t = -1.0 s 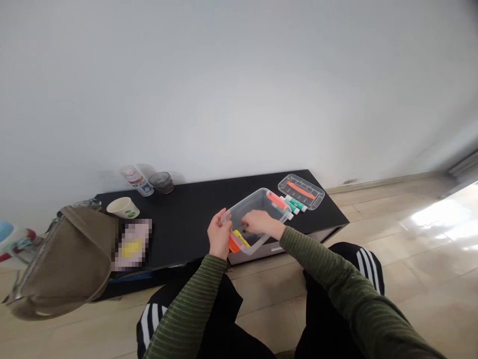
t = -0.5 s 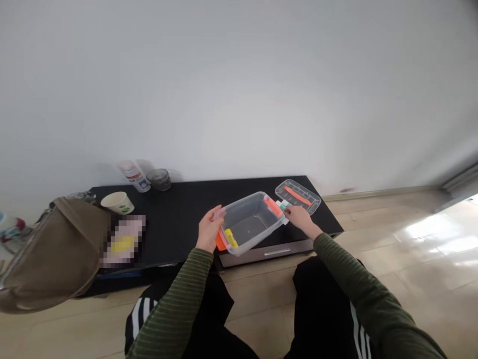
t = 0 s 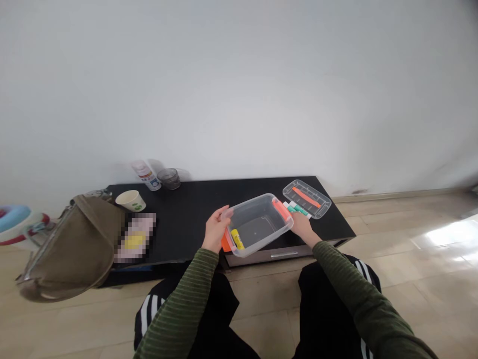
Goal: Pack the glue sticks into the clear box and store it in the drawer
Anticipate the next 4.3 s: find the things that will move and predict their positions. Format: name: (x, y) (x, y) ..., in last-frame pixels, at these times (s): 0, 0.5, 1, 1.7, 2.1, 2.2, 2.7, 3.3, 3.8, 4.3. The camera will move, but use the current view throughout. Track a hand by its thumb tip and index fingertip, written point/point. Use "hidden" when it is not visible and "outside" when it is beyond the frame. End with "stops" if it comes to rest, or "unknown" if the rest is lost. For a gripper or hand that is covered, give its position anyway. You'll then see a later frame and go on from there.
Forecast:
green and white glue stick: (276, 213) (260, 211) (247, 234) stops
green and white glue stick: (301, 209) (301, 209) (301, 209) (301, 209) (295, 207) (294, 207) (295, 190) (254, 221) (252, 231) (261, 226)
right hand: (285, 217)/(287, 214) (266, 222)/(270, 224) (252, 244)/(257, 238) (293, 197)/(289, 197) (295, 218)/(296, 216) (292, 219)/(295, 217) (293, 203)/(293, 202) (259, 230)/(264, 229) (255, 234)/(259, 232) (298, 202)/(297, 198)

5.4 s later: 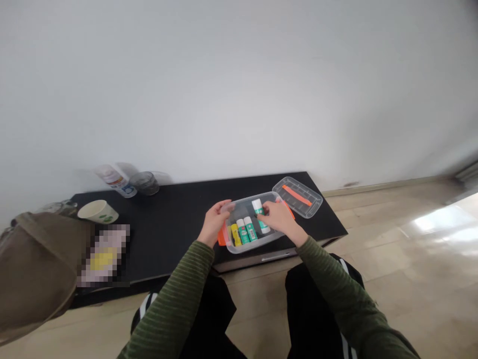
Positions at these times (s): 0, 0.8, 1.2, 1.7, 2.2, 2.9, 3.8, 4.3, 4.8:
clear lid with orange handle: (297, 196) (297, 196) (298, 196) (293, 188) (275, 198) (260, 216) stops
left hand: (232, 214)/(231, 202) (235, 212)/(232, 200) (233, 210)/(229, 207) (234, 209)/(231, 208) (231, 207)/(231, 211) (235, 211)/(235, 210) (238, 224)/(237, 217) (237, 219)/(234, 214) (234, 219)/(223, 208)
right hand: (260, 214)/(262, 211) (290, 196)/(286, 194) (320, 216)/(312, 213) (312, 201)/(311, 199) (306, 189)/(308, 187) (281, 199)/(280, 198) (282, 211)/(280, 211) (284, 210)/(283, 199) (284, 211)/(282, 198)

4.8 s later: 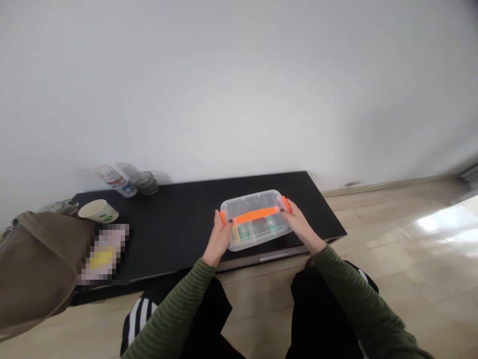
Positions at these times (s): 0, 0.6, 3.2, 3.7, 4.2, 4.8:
clear plastic box with orange latches: (256, 222) (255, 222) (244, 276) stops
clear lid with orange handle: (256, 215) (255, 216) (244, 270) stops
white drawer with handle: (273, 256) (273, 256) (282, 298) (273, 258) (275, 265) (275, 265)
left hand: (231, 219)/(221, 208) (230, 219)/(217, 210) (231, 293)/(234, 283) (232, 299)/(238, 293) unknown
right hand: (282, 211)/(280, 198) (282, 209)/(283, 198) (275, 307)/(278, 303) (265, 261)/(270, 265) (320, 318)/(293, 279) (280, 257)/(276, 253)

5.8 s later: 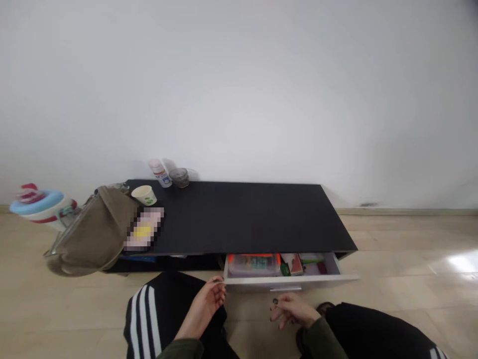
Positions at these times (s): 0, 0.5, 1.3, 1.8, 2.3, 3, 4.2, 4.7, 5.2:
clear plastic box with orange latches: (254, 265) (254, 286) (302, 269) (272, 226) (270, 220) (268, 217) (255, 207) (252, 203) (252, 202)
clear lid with orange handle: (254, 260) (254, 282) (300, 262) (273, 218) (269, 213) (268, 213) (302, 200) (306, 206) (306, 206)
white drawer with handle: (285, 285) (284, 324) (260, 286) (279, 261) stops
left hand: (220, 283)/(220, 282) (245, 321)/(248, 323) (259, 281)/(254, 291) (251, 212)/(247, 219) unknown
right hand: (273, 300)/(274, 307) (274, 284)/(275, 282) (330, 258)/(331, 252) (296, 215)/(296, 216) (294, 208)/(291, 211) (294, 200)/(293, 193) (319, 214)/(313, 208) (284, 205)/(278, 201) (245, 209)/(251, 204)

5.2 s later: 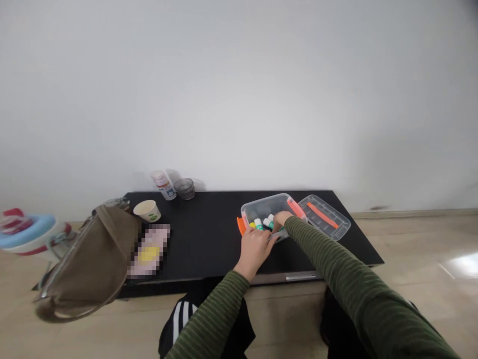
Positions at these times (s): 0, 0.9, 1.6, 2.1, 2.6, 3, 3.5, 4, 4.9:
green and white glue stick: (258, 225) (258, 225) (258, 225) (253, 223) (248, 222) (291, 217) (302, 241) (318, 228) (308, 224)
green and white glue stick: (267, 224) (301, 240) (303, 232) stops
green and white glue stick: (272, 221) (302, 232) (306, 222) (311, 224) stops
yellow glue stick: (252, 226) (252, 226) (252, 226) (252, 226) (251, 228) (288, 224) (305, 252) (316, 235) (307, 228)
white glue stick cap: (266, 221) (283, 241) hidden hidden hidden hidden hidden (295, 238) (295, 238)
white glue stick cap: (271, 217) (282, 228) (300, 235) hidden hidden hidden hidden (330, 223) (330, 223)
white glue stick cap: (258, 221) (258, 221) (258, 221) (252, 221) (247, 220) (289, 212) (303, 235) (294, 227) (303, 222)
yellow glue stick cap: (258, 222) (258, 222) (258, 222) (258, 222) (252, 225) (287, 219) (313, 246) hidden hidden
left hand: (277, 237)/(273, 241) (281, 230)/(281, 231) (294, 243)/(290, 233) unknown
right hand: (260, 222)/(265, 216) (304, 240)/(304, 229) (305, 225)/(309, 220) unknown

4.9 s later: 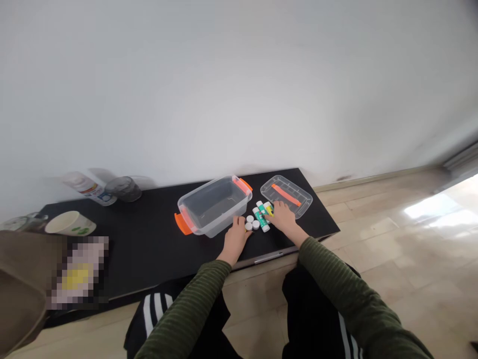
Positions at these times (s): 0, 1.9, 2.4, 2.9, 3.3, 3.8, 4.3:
yellow glue stick: (268, 211) (270, 215) (268, 213) (266, 215) (259, 223) (261, 221) (264, 227)
left hand: (250, 232)/(245, 223) (243, 214)/(244, 224) (241, 223)/(242, 221) (241, 216)/(240, 216) (242, 216)/(241, 215) (246, 221)/(245, 218) (251, 226)/(251, 222)
right hand: (266, 216)/(273, 207) (272, 205)/(275, 222) (271, 220)/(275, 219) (269, 223)/(271, 223) (263, 229)/(264, 227) (266, 224)/(264, 220) (271, 232)/(265, 227)

